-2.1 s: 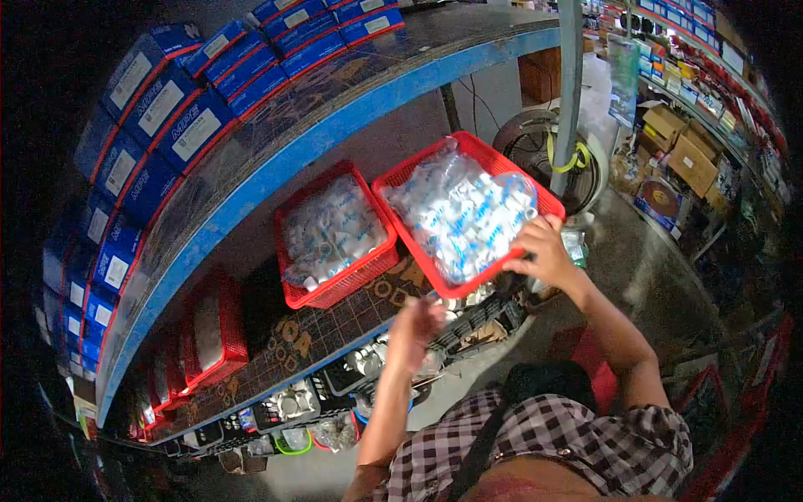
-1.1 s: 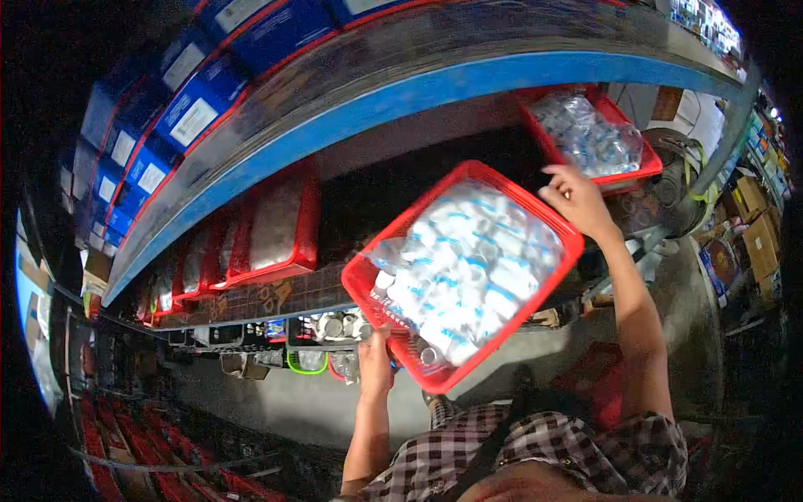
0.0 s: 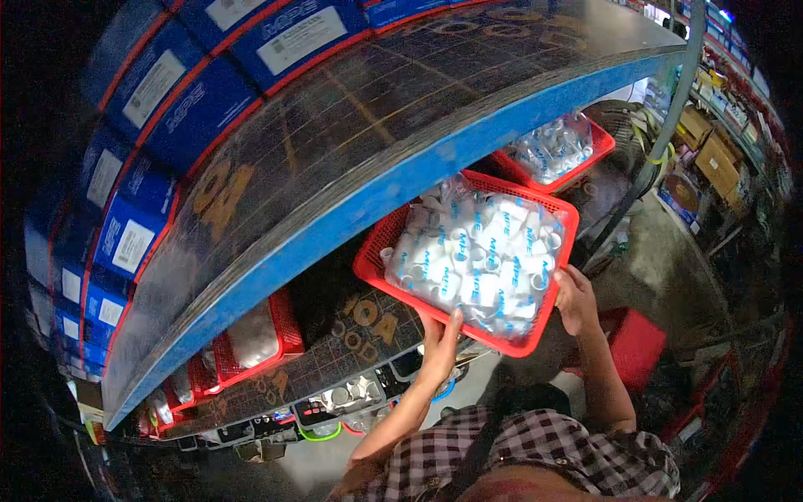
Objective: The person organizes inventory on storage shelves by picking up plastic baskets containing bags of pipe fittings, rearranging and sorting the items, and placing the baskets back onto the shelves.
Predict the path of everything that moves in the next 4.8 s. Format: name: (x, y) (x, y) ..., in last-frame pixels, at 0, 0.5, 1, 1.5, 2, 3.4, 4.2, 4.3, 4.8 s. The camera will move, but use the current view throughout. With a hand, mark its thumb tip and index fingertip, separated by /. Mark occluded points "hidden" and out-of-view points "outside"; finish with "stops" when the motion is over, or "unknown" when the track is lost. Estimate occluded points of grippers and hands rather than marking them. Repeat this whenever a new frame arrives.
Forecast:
red basket of bagged large white couplings: (470, 257) (463, 213) (430, 228) stops
red basket of white elbows in a plain bag: (257, 336) (257, 336) (250, 348) (232, 354) (264, 415) (322, 292) (315, 307) stops
small red basket of white fittings with white handle: (210, 364) (210, 364) (210, 364) (210, 364) (210, 364) (210, 364) (221, 408) (228, 416) (247, 383)
left hand: (453, 311)/(416, 292) (382, 211)/(386, 210) (248, 358)/(277, 360) (258, 386)/(271, 392) (237, 451)/(244, 458) (277, 348)/(275, 332) (224, 437)/(235, 444) (223, 442)/(232, 448) (205, 397)/(211, 384)
right hand: (558, 269)/(551, 270) (481, 233)/(477, 238) (524, 304)/(516, 312) (252, 410)/(246, 408) (296, 371)/(284, 358) (346, 334)/(330, 313) (219, 372)/(219, 365) (227, 371)/(227, 363) (304, 401)/(309, 395)

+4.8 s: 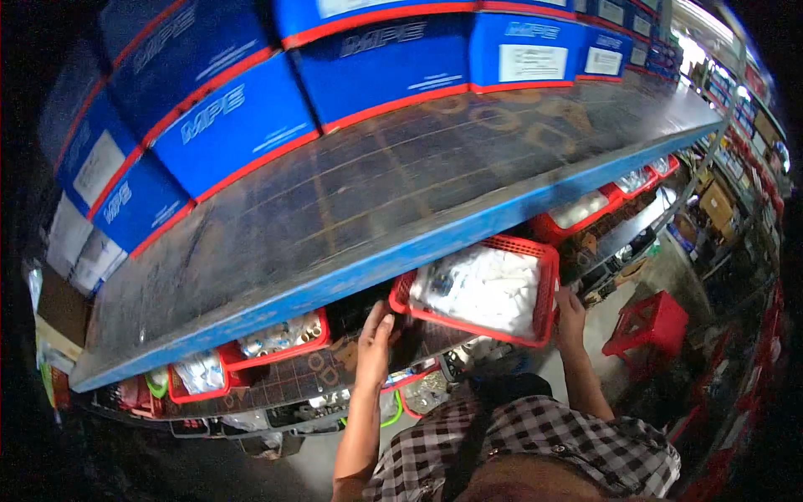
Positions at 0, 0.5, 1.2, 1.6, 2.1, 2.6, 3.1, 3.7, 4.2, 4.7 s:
small red basket of white fittings with white handle: (477, 289) (510, 253) (496, 234) stops
red basket of small fittings in an MPE bag: (279, 339) (279, 339) (279, 339) (280, 332) (320, 390) (369, 372) (407, 341) (405, 282) (392, 283) (394, 269)
red basket of white fittings in blue-printed bags: (199, 374) (199, 374) (199, 374) (199, 374) (199, 374) (199, 374) (199, 374) (199, 374) (200, 371) (193, 390)
left hand: (387, 319)/(381, 305) (475, 272)/(459, 265) (422, 281)/(419, 281) (291, 342)/(290, 350) (304, 463)/(297, 463) (283, 388)/(284, 390) (286, 327)/(270, 312) (333, 295)/(331, 287) (208, 390)/(231, 394) (210, 429)/(225, 438)
right hand: (560, 295)/(554, 294) (559, 283)/(551, 291) (552, 309)/(546, 309) (503, 345)/(498, 340) (362, 305)/(363, 286) (477, 341)/(481, 344) (489, 399)/(498, 371) (423, 325)/(428, 302) (403, 313)/(411, 293) (246, 331)/(240, 320)

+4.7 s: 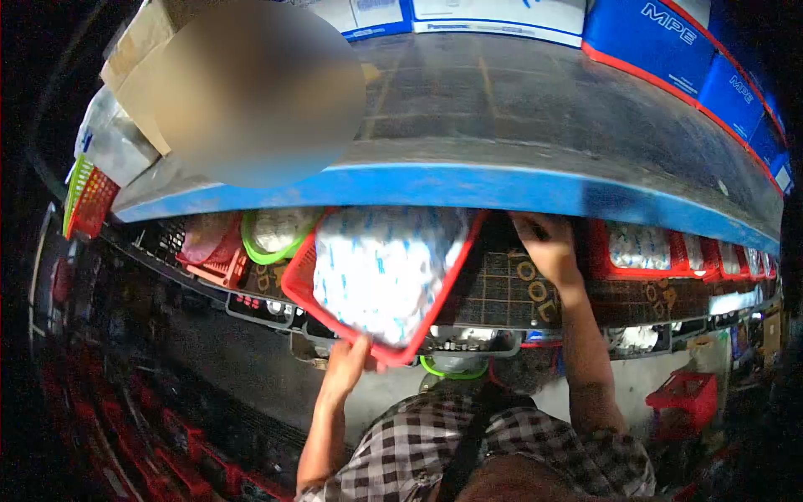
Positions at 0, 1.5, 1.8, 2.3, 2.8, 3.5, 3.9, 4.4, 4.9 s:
red basket of bagged large white couplings: (754, 262) (754, 262) (754, 262) (754, 262) (754, 262) (754, 262) (754, 262) (763, 265) (777, 295)
red basket of white fittings in blue-printed bags: (383, 274) (532, 316) (530, 277) (539, 222) stops
left hand: (367, 335)/(378, 351) (474, 292)/(471, 266) (456, 224)/(459, 216) (424, 233)/(420, 216) (637, 320)/(639, 320) (719, 282)/(714, 255) (709, 261)/(695, 244) (658, 244)/(648, 235) (751, 267)/(747, 263)
right hand: (518, 226)/(520, 211) (520, 375)/(547, 338) (503, 293)/(527, 270) (551, 364)/(555, 346) (628, 449)/(633, 442) outside (731, 374)/(733, 368) (755, 270)/(751, 273) (763, 334)/(761, 332)

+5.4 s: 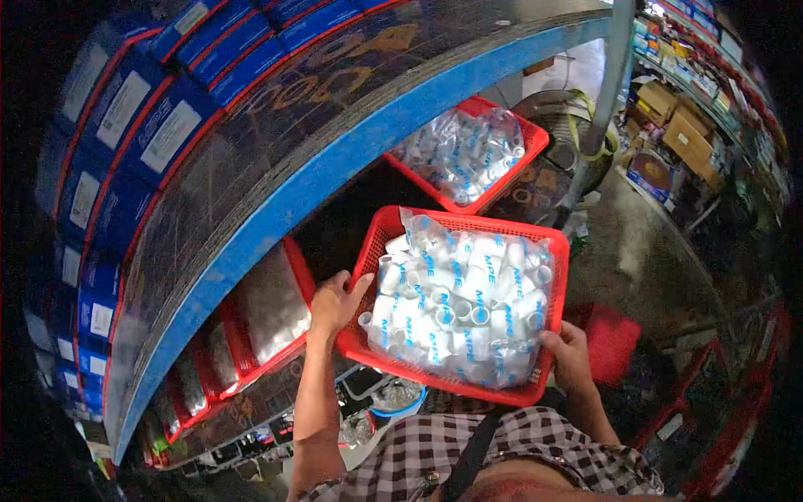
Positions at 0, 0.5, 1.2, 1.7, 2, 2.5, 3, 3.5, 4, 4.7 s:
red basket with two bags of white fittings: (464, 153) (464, 153) (464, 153) (470, 149) (505, 181) (516, 217) (580, 273) (369, 444) (379, 450) (381, 435)
red basket of bagged large white couplings: (458, 305) (392, 359) (401, 290) (360, 223) stops
left hand: (369, 277)/(350, 285) (337, 401)/(338, 420) (458, 358)/(471, 353) (386, 276)/(403, 271) (428, 294)/(435, 289) (470, 152)/(441, 138) (518, 247)/(494, 247) (302, 491)/(318, 500) outside outside
right hand: (543, 335)/(538, 331) (507, 302)/(505, 296) (420, 233)/(410, 220) (494, 186)/(501, 180) (527, 245)/(542, 242) (613, 264)/(614, 266) (662, 277)/(647, 275) (450, 349)/(449, 356) (387, 329)/(394, 341) (358, 346)/(366, 348)

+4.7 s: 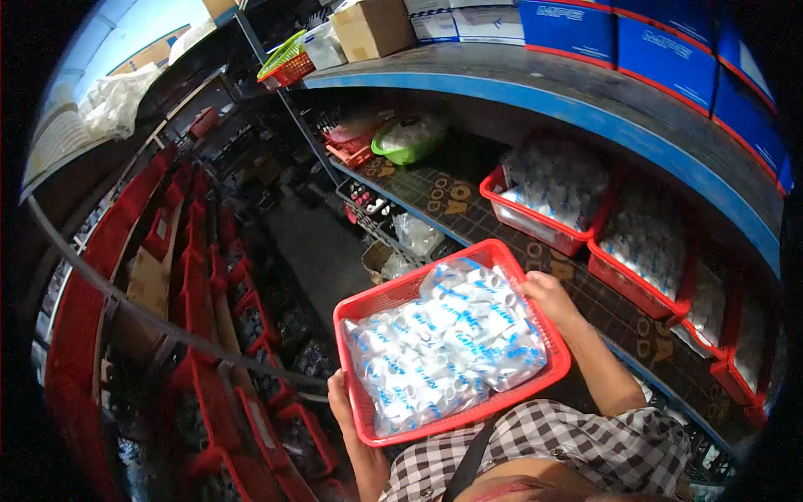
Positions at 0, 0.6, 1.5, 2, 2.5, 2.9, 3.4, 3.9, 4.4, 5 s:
red basket with two bags of white fittings: (448, 343) (460, 289) (285, 168) stops
red basket of white fittings in blue-printed bags: (550, 191) (550, 191) (609, 290) (609, 355) (591, 358) (621, 412) (595, 403) (608, 410) (608, 407) (622, 400)
left hand: (337, 371)/(349, 381) (405, 352)/(416, 362) (512, 285)/(518, 295) (619, 268)/(613, 246) (610, 275)/(599, 258) (633, 317)/(616, 304) (580, 315)/(557, 310) (535, 355)/(515, 365) (560, 320)/(551, 331) (544, 379)/(542, 414)
right hand: (520, 286)/(520, 293) (562, 249)/(564, 235) (562, 327)/(581, 325) (579, 435)/(594, 432) (599, 445)/(589, 438) (654, 499)/(646, 488) (662, 440)/(654, 439) (686, 401)/(674, 404) (680, 432)/(667, 431) (689, 331)/(690, 339)

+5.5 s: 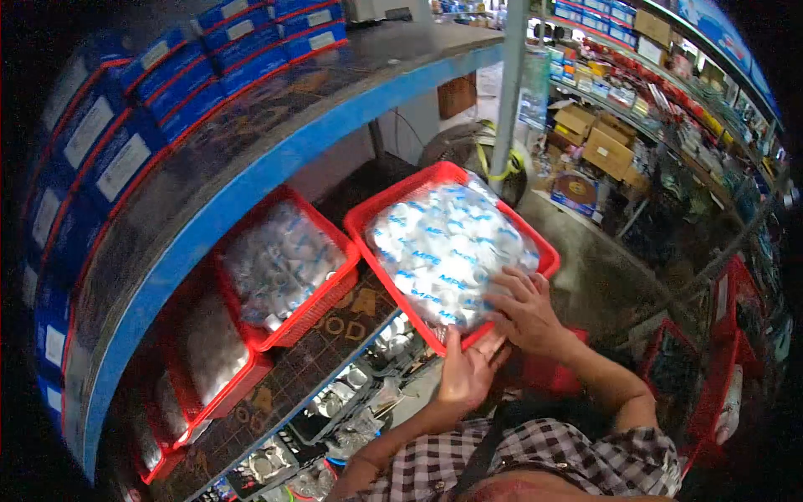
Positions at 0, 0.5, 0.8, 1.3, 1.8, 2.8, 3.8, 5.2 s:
red basket of white fittings in blue-printed bags: (452, 255) (400, 204) (384, 192) (350, 200) stops
left hand: (451, 327)/(496, 318) (421, 339)/(447, 343) (401, 370)/(420, 370) (317, 446)/(335, 438) outside outside (141, 499)/outside (140, 472)/(139, 475)
right hand: (491, 312)/(485, 294) (439, 242)/(439, 240) (402, 204)/(406, 204) (285, 373)/(274, 372) (182, 455)/(165, 445) (185, 449)/(169, 442) (177, 441)/(176, 435) (174, 440)/(177, 434)

